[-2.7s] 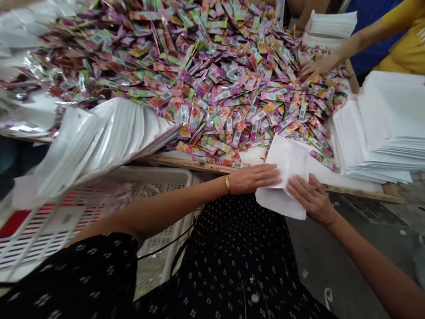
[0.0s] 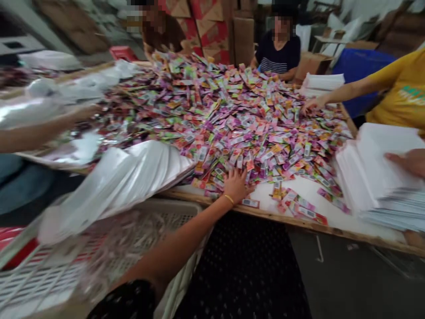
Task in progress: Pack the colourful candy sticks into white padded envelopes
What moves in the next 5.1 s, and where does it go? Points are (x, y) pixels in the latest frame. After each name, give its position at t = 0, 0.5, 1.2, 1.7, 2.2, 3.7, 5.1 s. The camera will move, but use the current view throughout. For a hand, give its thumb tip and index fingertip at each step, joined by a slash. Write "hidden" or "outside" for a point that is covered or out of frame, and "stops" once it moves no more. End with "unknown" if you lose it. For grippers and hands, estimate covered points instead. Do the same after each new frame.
white padded envelope: hidden hidden (327, 182) (327, 183) (320, 206) stops
bunch of colourful candy sticks: hidden hidden hidden hidden hidden (263, 174) (273, 192)
left hand: (252, 187)/(245, 169) (253, 178)/(252, 171) (243, 186)/(247, 171) (295, 211)/(301, 208) (261, 190)/(265, 183) (268, 172)/(265, 173) (284, 207)/(278, 197)

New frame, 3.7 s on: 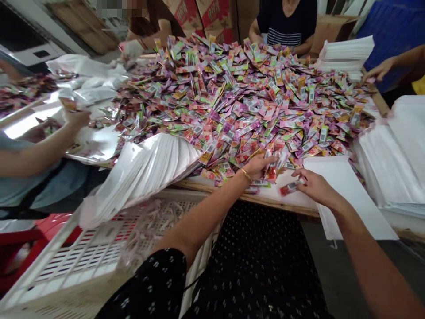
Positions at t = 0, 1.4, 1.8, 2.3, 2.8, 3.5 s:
bunch of colourful candy sticks: (276, 162) (287, 181) (264, 177) (236, 164) (229, 168) (226, 158)
left hand: (281, 160)/(278, 161) (299, 197)/(293, 186) (273, 176)/(271, 170) (244, 157)/(240, 159) (235, 160)/(231, 160) (238, 162)/(234, 161)
right hand: (300, 184)/(293, 176) (306, 172)/(287, 172) (276, 172)/(273, 164) (264, 183)/(263, 175) (272, 176)/(273, 177) (247, 171)/(256, 174)

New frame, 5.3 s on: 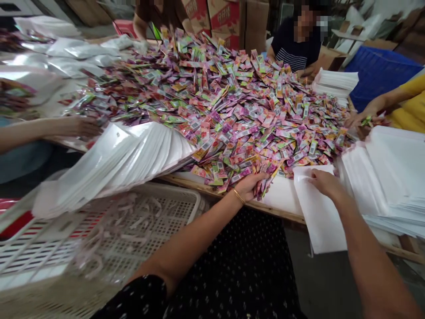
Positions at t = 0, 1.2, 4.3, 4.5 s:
white padded envelope: (321, 209) (287, 223) (291, 148) (291, 148)
left hand: (272, 175)/(269, 177) (278, 187)/(274, 175) (243, 170)/(235, 171) (254, 177)/(244, 176)
right hand: (308, 179)/(309, 179) (271, 175)/(271, 175) (256, 166)/(257, 159) (248, 168)/(251, 170)

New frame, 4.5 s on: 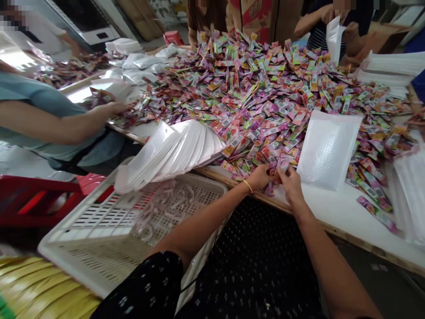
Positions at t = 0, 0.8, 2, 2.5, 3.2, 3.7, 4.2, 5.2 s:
bunch of colourful candy sticks: (282, 168) (288, 184) (293, 183) (296, 180) (296, 182) (292, 182) (291, 182) (291, 178)
left hand: (282, 177)/(271, 175) (286, 165)/(284, 174) (266, 185)/(274, 182) (275, 181)/(274, 180) (266, 161)/(270, 159) (264, 151)/(260, 157) (267, 154)/(263, 154) unknown
right hand: (276, 168)/(278, 169) (280, 176)/(284, 171) (290, 173)/(292, 177) (290, 175)/(294, 174) (287, 175)/(291, 176) (283, 175)/(287, 177) (283, 175)/(288, 176) (282, 173)/(286, 171)

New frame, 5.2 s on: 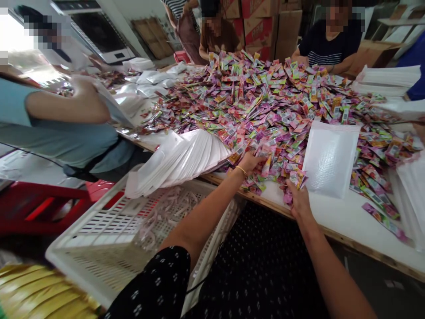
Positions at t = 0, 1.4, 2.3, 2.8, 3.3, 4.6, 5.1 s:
white padded envelope: (330, 159) (324, 157) (327, 181) (347, 193) (343, 188) (348, 198) (342, 192)
bunch of colourful candy sticks: (294, 184) (280, 171) (322, 134) (350, 152) (357, 166) (382, 183) hidden
right hand: (285, 179)/(289, 177) (332, 139)/(337, 129) (338, 161)/(341, 153) (359, 153)/(357, 169) (381, 157)/(367, 163) (382, 166)/(375, 172) (377, 165)/(366, 177)

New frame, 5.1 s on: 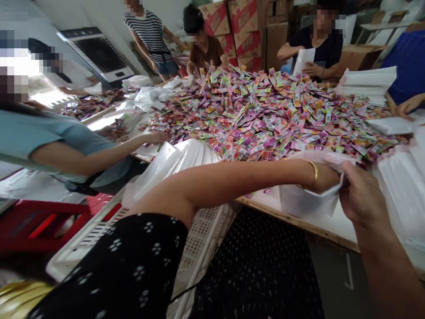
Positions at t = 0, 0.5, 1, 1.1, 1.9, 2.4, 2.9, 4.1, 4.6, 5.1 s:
white padded envelope: (311, 189) (305, 179) (301, 187) (301, 188) (299, 199) (312, 221) (312, 220) (316, 208) (146, 37) hidden
left hand: (325, 184)/(329, 190) (320, 186)/(318, 185) (308, 183)/(312, 177) unknown
right hand: (341, 162)/(335, 173) (326, 153)/(331, 171) (279, 153)/(286, 164) (283, 168)/(286, 183) (291, 235)/(290, 241) (333, 263)/(336, 279) (336, 256)/(320, 241) unknown

